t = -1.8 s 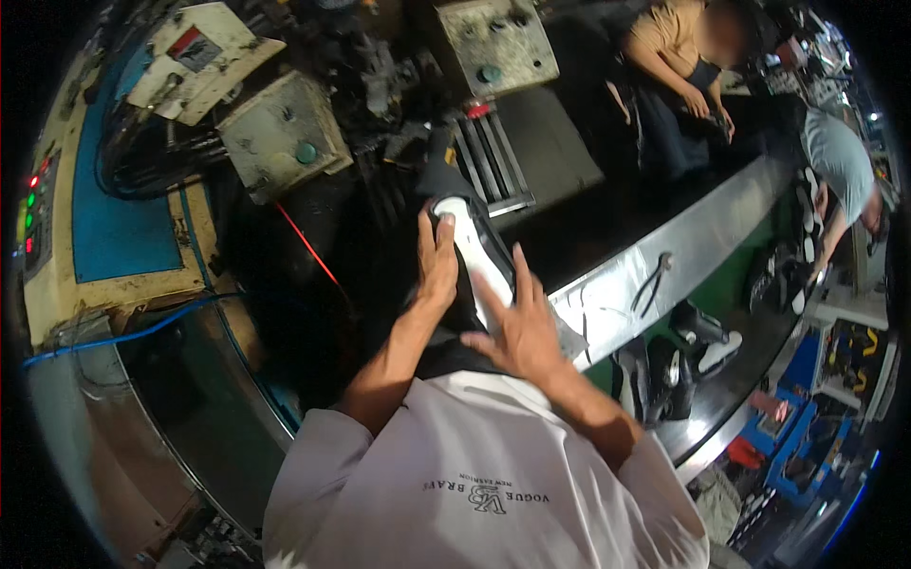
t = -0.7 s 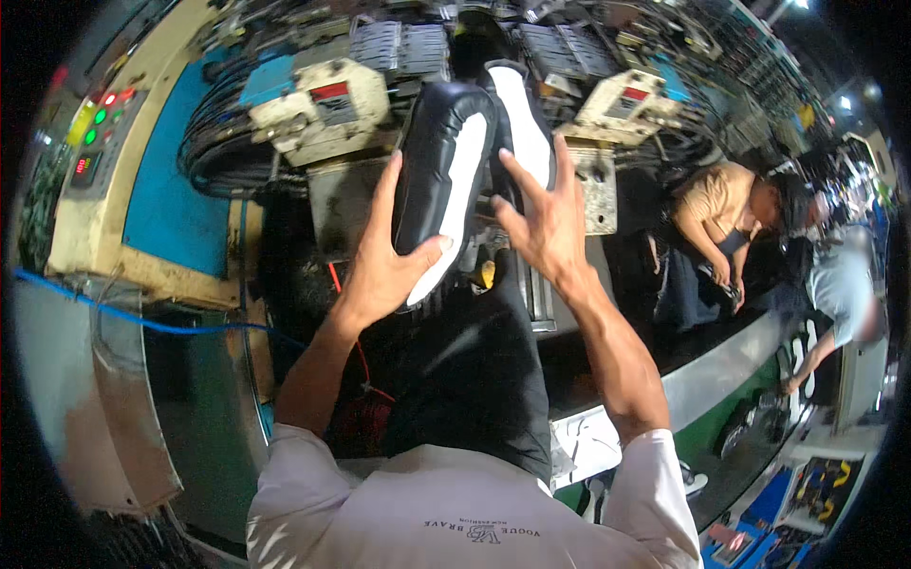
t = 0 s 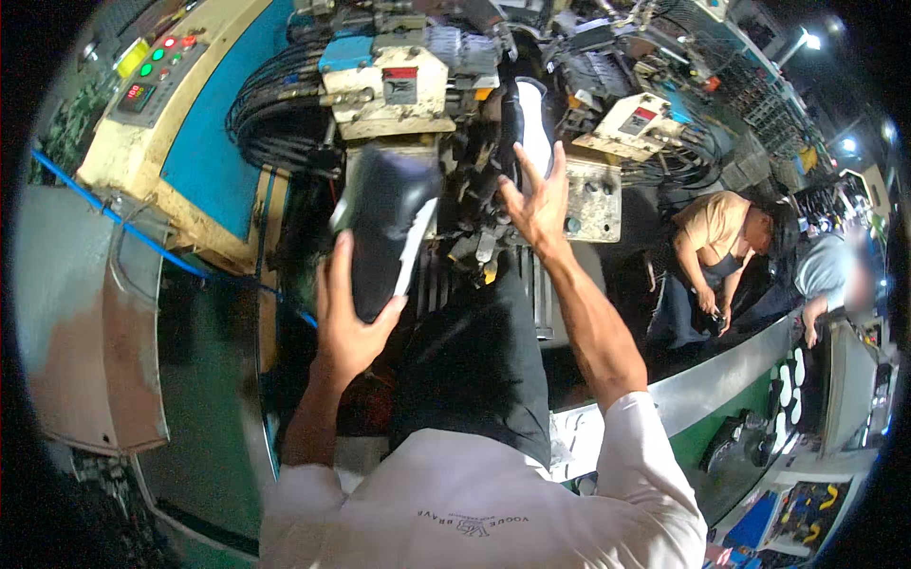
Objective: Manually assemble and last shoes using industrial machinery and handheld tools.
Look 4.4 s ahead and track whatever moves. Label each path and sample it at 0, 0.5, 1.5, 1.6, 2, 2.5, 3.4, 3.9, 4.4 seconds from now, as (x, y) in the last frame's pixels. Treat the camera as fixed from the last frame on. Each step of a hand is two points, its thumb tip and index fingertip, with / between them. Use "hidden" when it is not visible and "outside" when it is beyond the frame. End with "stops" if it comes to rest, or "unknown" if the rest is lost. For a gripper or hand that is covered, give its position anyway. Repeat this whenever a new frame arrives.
black shoe with white insole: (390, 228) (373, 335) (457, 323) (457, 326) (484, 355) stops
silver lasting pliers: (581, 422) (581, 422) (581, 422) (581, 422) (575, 433) (600, 375) (529, 335) (521, 339) (518, 335)
left hand: (392, 299)/(345, 233) (373, 364)/(337, 310) (454, 352)/(431, 300) (455, 353)/(432, 302) (481, 368)/(463, 323) (491, 356)/(471, 313) stops
right hand: (503, 182)/(520, 145) (494, 193)/(514, 147) (508, 181)/(518, 145) (513, 186)/(523, 150) (564, 435)/(586, 429) (586, 392)/(576, 388) (527, 358)/(537, 365) (518, 360)/(527, 362) (521, 352)/(532, 353)

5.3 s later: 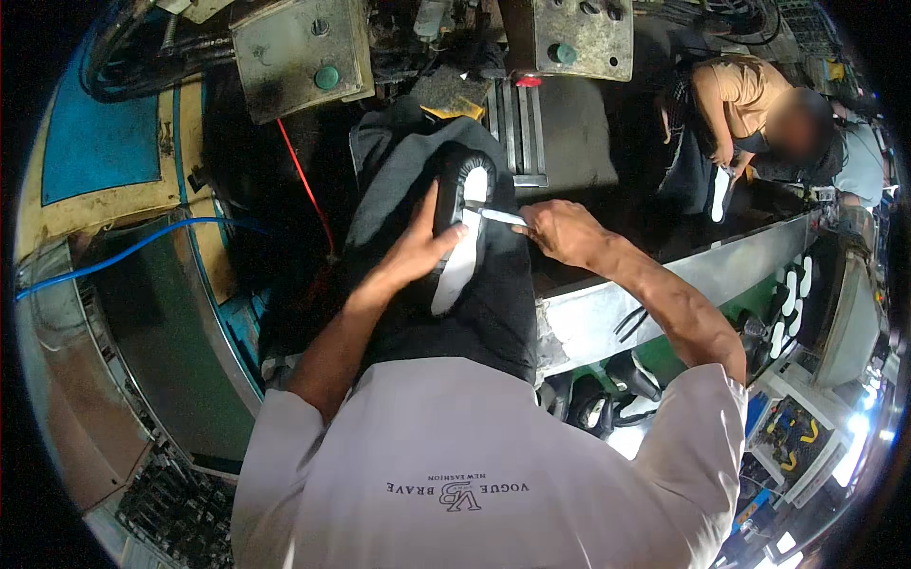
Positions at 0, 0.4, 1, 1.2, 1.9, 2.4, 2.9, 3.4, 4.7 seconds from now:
black shoe with white insole: (461, 230) (458, 231) (455, 230) (438, 207) (152, 310) hidden hidden hidden hidden
black shoe with white insole: (552, 397) (552, 397) (552, 397) (552, 397) (552, 397) (552, 397) (561, 446) (571, 347) outside
silver lasting pliers: (498, 216) (490, 209) (512, 221) (579, 260) (570, 309) (585, 316) stops
left hand: (465, 222)/(439, 181) (469, 229)/(439, 188) (454, 268)/(420, 206) (431, 282)/(395, 212) (178, 305)/(171, 304) (400, 183)/(412, 169) (532, 287)/(548, 269) (586, 234)/(594, 224) (272, 7)/outside
right hand: (523, 232)/(537, 227) (505, 227)/(520, 218) (519, 243)/(525, 249) (566, 273)/(572, 279) (575, 320)/(591, 312) (511, 456)/(529, 460) (500, 414)/(535, 412) (543, 350)/(590, 311) (461, 30)/outside

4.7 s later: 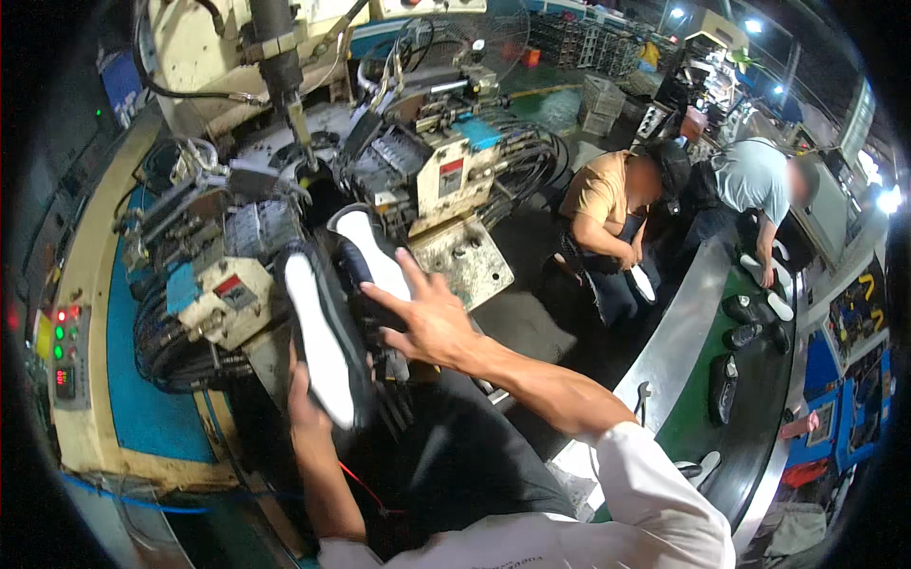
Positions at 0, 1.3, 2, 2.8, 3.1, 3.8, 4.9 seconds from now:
black shoe with white insole: (323, 339) (376, 432) (368, 432) hidden hidden hidden hidden
black shoe with white insole: (373, 263) (329, 209) (339, 218) stops
black shoe with white insole: (646, 518) (646, 518) (646, 518) (646, 518) (646, 518) (624, 525) (529, 441)
left hand: (298, 355)/(332, 327) (369, 462)/(359, 422) (392, 457)/(337, 430) (278, 495)/(272, 485) (448, 416)/(450, 402) (504, 434)/(508, 423) (532, 428)/(520, 407)
right hand: (391, 336)/(366, 286) (328, 244)/(316, 218) (341, 408)/(339, 356) (493, 434)/(491, 424) (674, 477)/(679, 475) (611, 538)/(632, 545) (537, 460)/(549, 407)

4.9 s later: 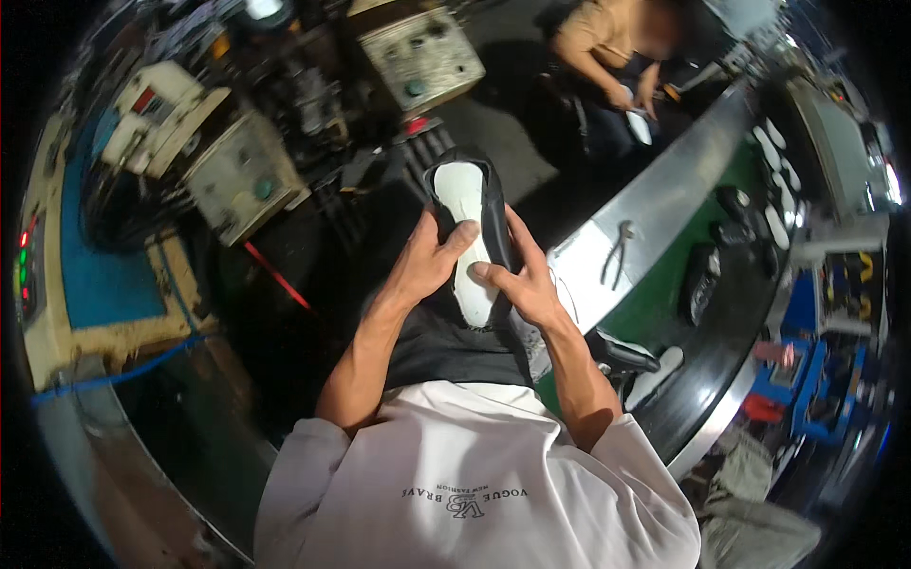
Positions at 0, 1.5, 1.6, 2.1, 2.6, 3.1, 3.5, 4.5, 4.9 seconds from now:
black shoe with white insole: (265, 9) (265, 9) (265, 9) (265, 9) (236, 119) (259, 310) (270, 272) (249, 374) hidden
black shoe with white insole: (468, 239) (431, 258) (431, 256) (418, 231) (298, 21) (271, 40) (258, 37) (241, 19) (241, 19)
left hand: (474, 222)/(465, 201) (389, 201)/(396, 196) (392, 201)/(397, 194) (311, 153)/(313, 150) (225, 137)/(244, 111) (239, 322)/(286, 297) (261, 287)/(297, 268) (244, 384)/(252, 370) (224, 359)/(228, 350)
right hand: (480, 269)/(502, 204) (438, 331)/(417, 290) (440, 330)/(418, 290) (453, 316)/(429, 275) (335, 109)/(306, 60) (289, 112)/(270, 66) (269, 108)/(256, 57) (305, 73)/(285, 41) (515, 221)/(513, 202)

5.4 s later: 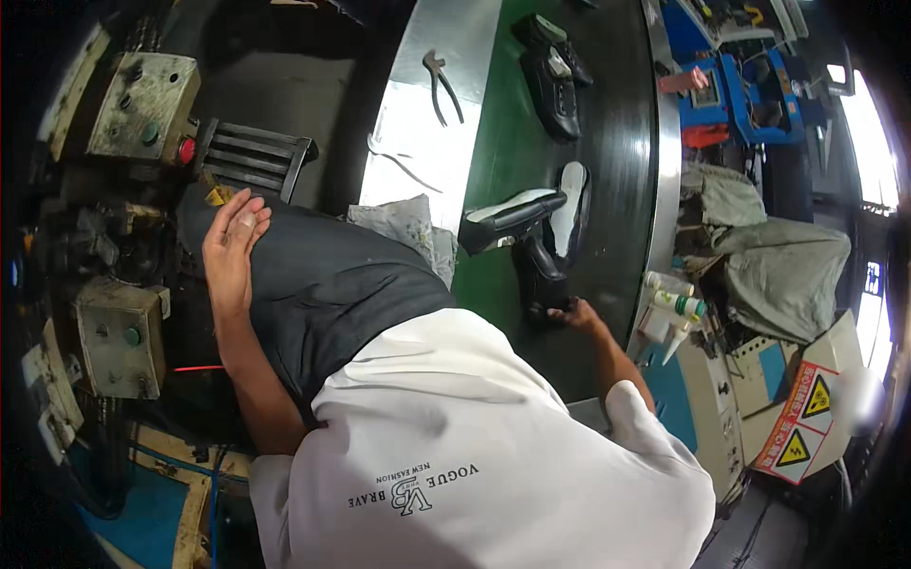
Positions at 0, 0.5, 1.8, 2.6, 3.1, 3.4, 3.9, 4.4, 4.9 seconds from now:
black shoe with white insole: (541, 277) (553, 256) (216, 285) (193, 293) (218, 286) (229, 285) (230, 273) (220, 274) (74, 213)
left hand: (246, 212)/(248, 192) (296, 205)/(299, 185) (198, 245)/(199, 217) (200, 267)/(194, 240) (212, 250)/(203, 226) (220, 253)/(213, 234) (292, 282)/(252, 264) (200, 242)/(199, 235) (44, 247)/(55, 227)
right hand: (549, 336)/(553, 318) (535, 281)/(554, 277) (241, 250)/(234, 189) (232, 239)/(209, 203) (230, 251)/(209, 208) (234, 246)/(211, 210) (312, 279)/(286, 222) (333, 281)/(277, 288) (209, 226)/(157, 203)

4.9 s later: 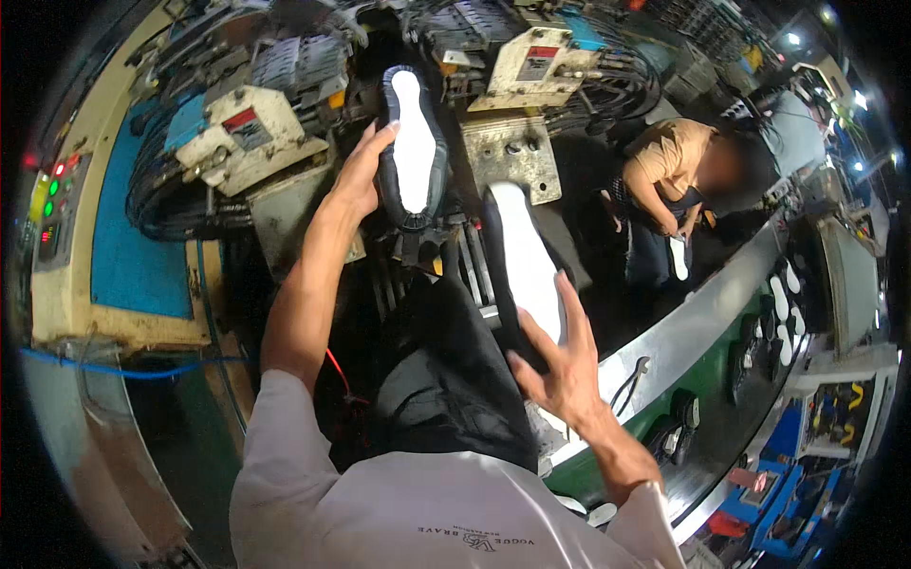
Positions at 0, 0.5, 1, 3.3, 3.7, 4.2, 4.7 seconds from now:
black shoe with white insole: (413, 145) (294, 317) (331, 407) hidden hidden hidden hidden
black shoe with white insole: (524, 270) (399, 109) (391, 127) hidden (406, 76) stops
black shoe with white insole: hidden hidden hidden (559, 534) (553, 534) (628, 499) (501, 375)
left hand: (385, 127)/(391, 124) (264, 329)/(320, 310) (301, 409)/(339, 394) (401, 323)/(409, 308) (488, 319)/(493, 310) (575, 424)/(589, 399) (492, 353)/(497, 318)
right hand: (516, 358)/(516, 312) (398, 196)/(385, 145) (397, 209)/(383, 157) (626, 491)/(628, 489) (528, 547)/(539, 556) (622, 506)/(631, 502) (527, 400)/(526, 371)

